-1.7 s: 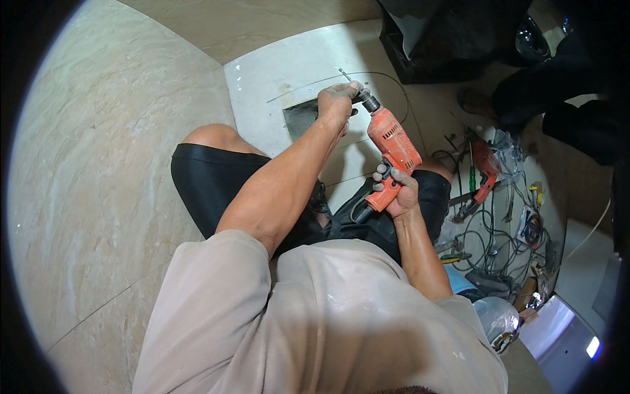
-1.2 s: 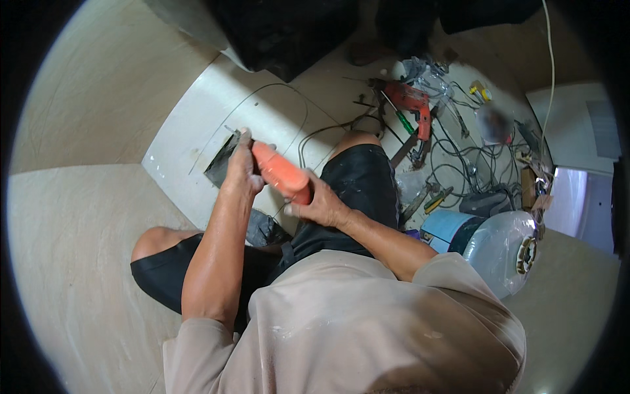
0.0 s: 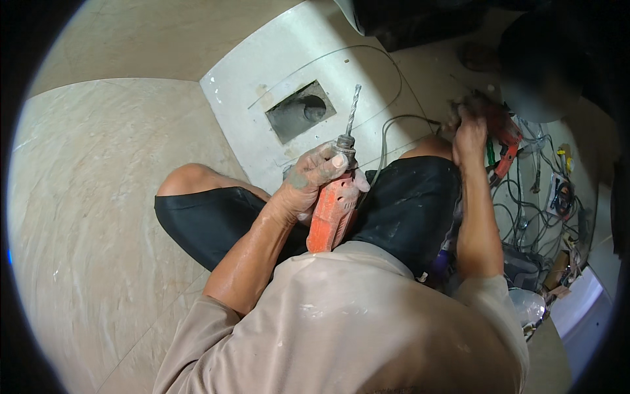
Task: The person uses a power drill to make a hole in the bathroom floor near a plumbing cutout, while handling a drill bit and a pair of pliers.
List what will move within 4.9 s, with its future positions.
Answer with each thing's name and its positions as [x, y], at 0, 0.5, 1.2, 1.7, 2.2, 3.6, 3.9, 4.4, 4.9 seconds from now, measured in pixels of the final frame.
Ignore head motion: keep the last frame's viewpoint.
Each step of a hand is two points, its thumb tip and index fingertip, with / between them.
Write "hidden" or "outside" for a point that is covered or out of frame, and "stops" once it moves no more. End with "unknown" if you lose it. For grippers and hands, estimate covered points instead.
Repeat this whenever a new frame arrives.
orange power drill: [333, 209] [332, 217] [347, 227] [351, 223] [336, 217] [348, 223] [337, 223] stops
small metal chuck key: hidden [373, 167] [371, 159] [369, 151] [381, 159] [378, 156] [386, 155] [378, 162] [377, 166]
left hand: [341, 156]/[353, 159] [342, 169]/[364, 170] [359, 162]/[367, 182] [352, 156]/[358, 171] [347, 160]/[355, 172] [353, 157]/[361, 171] [360, 166]/[352, 169] [346, 160]/[362, 174] [350, 166]/[366, 172]
right hand: [458, 106]/[460, 98] [385, 173]/[384, 160] [377, 177]/[376, 170] [382, 143]/[382, 141] [388, 163]/[387, 152] [380, 153]/[382, 144] [391, 155]/[388, 143] [382, 171]/[378, 156] [382, 171]/[380, 157]

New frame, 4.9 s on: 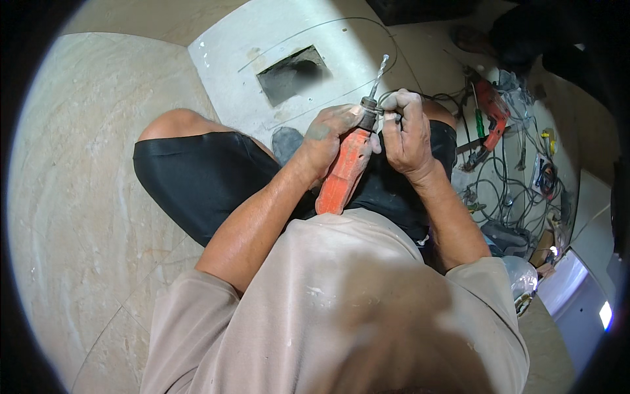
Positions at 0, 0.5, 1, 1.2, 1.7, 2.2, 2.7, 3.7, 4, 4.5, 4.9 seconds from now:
orange power drill: [345, 169] [347, 177] [349, 178] [351, 182] [353, 166] [362, 102] [400, 92] [390, 105] stops
worn red power drill: [491, 104] [491, 104] [491, 104] [491, 104] [491, 104] [487, 105] [502, 103] [330, 27] [300, 10] [265, 23] [264, 23]
small metal chuck key: [386, 113] [376, 108] [369, 104] [374, 105] [468, 94] hidden hidden hidden hidden hidden hidden
left hand: [360, 110]/[373, 120] [362, 104]/[375, 127] [351, 105]/[356, 125] [354, 105]/[360, 127] [360, 100]/[362, 127] [322, 54]/[339, 67] [360, 54]/[367, 62] [296, 26]/[312, 30] outside/[276, 9] outside outside
right hand: [390, 119]/[390, 104] [383, 116]/[374, 106] [372, 105]/[372, 91] [376, 104]/[379, 94] [461, 92]/[465, 85] [483, 131]/[488, 130] [503, 139]/[510, 131] [355, 62]/[357, 36] [339, 39]/[332, 15] [302, 33]/outside [305, 28]/outside

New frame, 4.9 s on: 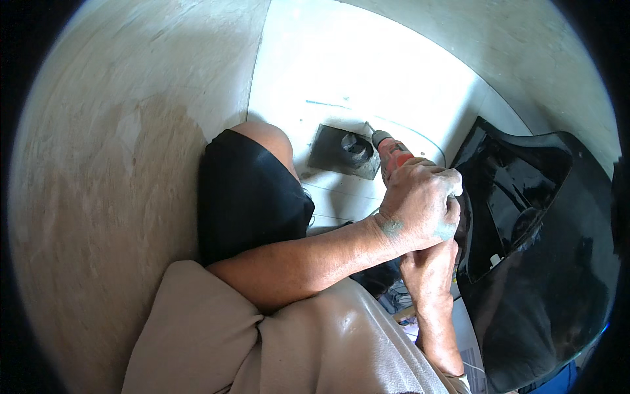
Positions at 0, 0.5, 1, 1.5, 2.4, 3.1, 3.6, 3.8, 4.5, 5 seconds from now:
worn red power drill: [397, 158] [392, 157] [394, 171] [399, 155] [423, 114] [396, 170] [389, 170] [390, 169] [391, 172] [400, 163]
left hand: [448, 202]/[448, 196] [441, 203]/[441, 196] [434, 223]/[437, 219] [460, 184]/[456, 183] [436, 66]/[439, 69] [444, 218]/[443, 209] [434, 224]/[434, 219] [438, 227]/[435, 223] [431, 224]/[430, 223] [450, 218]/[449, 214]
right hand: [407, 240]/[441, 201] [401, 242]/[430, 205] [392, 242]/[414, 222] [422, 215]/[456, 178] [421, 137]/[435, 125] [409, 237]/[435, 215] [397, 245]/[429, 213] [396, 244]/[428, 213] [385, 244]/[419, 214] [402, 234]/[440, 207]

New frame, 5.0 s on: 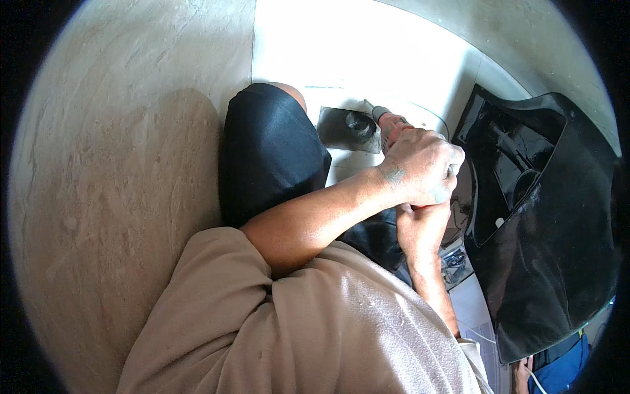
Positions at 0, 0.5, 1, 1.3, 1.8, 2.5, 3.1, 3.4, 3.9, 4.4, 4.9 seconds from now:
worn red power drill: [395, 130] [393, 134] [382, 136] [393, 128] [397, 133] [429, 105] [407, 134] [406, 117] [393, 164] [374, 163] [377, 164]
left hand: [446, 176]/[445, 172] [438, 183]/[439, 181] [408, 163]/[413, 162] [429, 172]/[430, 170] [440, 188]/[436, 183] [448, 81]/[446, 81] [442, 149]/[442, 146] [439, 147]/[437, 143] [424, 194]/[425, 192] [383, 150]/[387, 152] [413, 188]/[414, 182]
right hand: [404, 195]/[437, 168] [401, 205]/[417, 185] [385, 208]/[405, 180] [396, 203]/[421, 178] [394, 201]/[421, 179] [429, 135]/[444, 112] [412, 180]/[434, 163] [410, 178]/[435, 158] [394, 209]/[423, 189] [376, 194]/[393, 170] [390, 202]/[409, 186]

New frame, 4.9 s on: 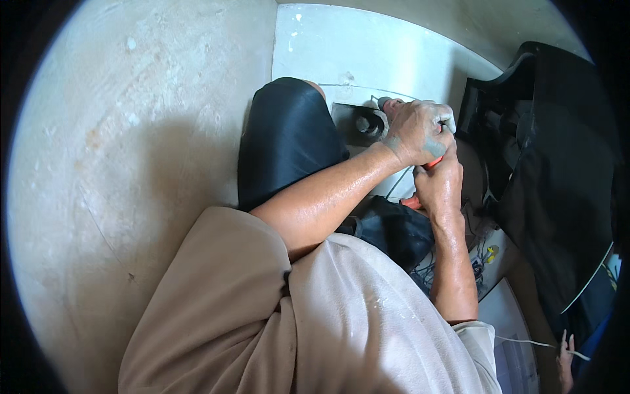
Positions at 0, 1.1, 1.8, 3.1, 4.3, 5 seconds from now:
orange power drill: [412, 202] [412, 202] [412, 202] [412, 202] [446, 176] [431, 132]
worn red power drill: [406, 120] [459, 253] [452, 241] [419, 235] hidden hidden
left hand: [444, 134]/[443, 130] [425, 227]/[430, 228] [397, 218]/[398, 216] [396, 189]/[385, 172] [400, 151]/[398, 146] [425, 149]/[440, 111]
right hand: [423, 162]/[438, 142] [447, 265]/[452, 257] [445, 249]/[445, 242] [414, 241]/[415, 234] [429, 182]/[431, 178] [432, 166]/[451, 151]

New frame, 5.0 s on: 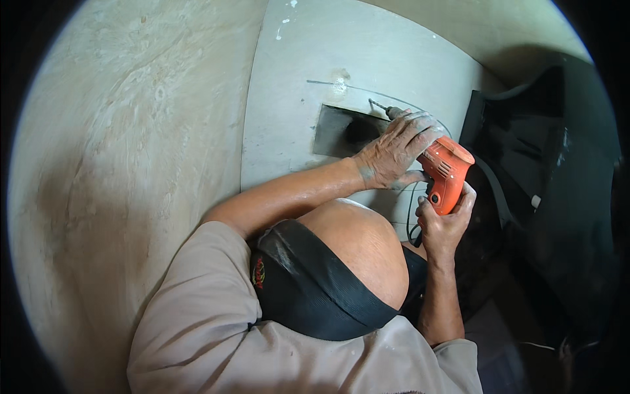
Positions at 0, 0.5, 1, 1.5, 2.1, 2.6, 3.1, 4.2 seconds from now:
orange power drill: [443, 164] [420, 124] [433, 133] [392, 97] [387, 89] [392, 94] [394, 143] [401, 129]
left hand: [418, 176]/[441, 130] [453, 115]/[429, 118] [444, 100]/[432, 96] [452, 124]/[448, 119] [444, 111]/[445, 107] [440, 122]/[441, 122] [412, 126]/[399, 131] [404, 123]/[401, 121]
right hand: [426, 199]/[451, 180] [426, 153]/[442, 132] [414, 146]/[439, 125] [416, 180]/[434, 141] [416, 178]/[435, 137] [413, 175]/[430, 141] [392, 181]/[411, 158] [401, 177]/[415, 159]

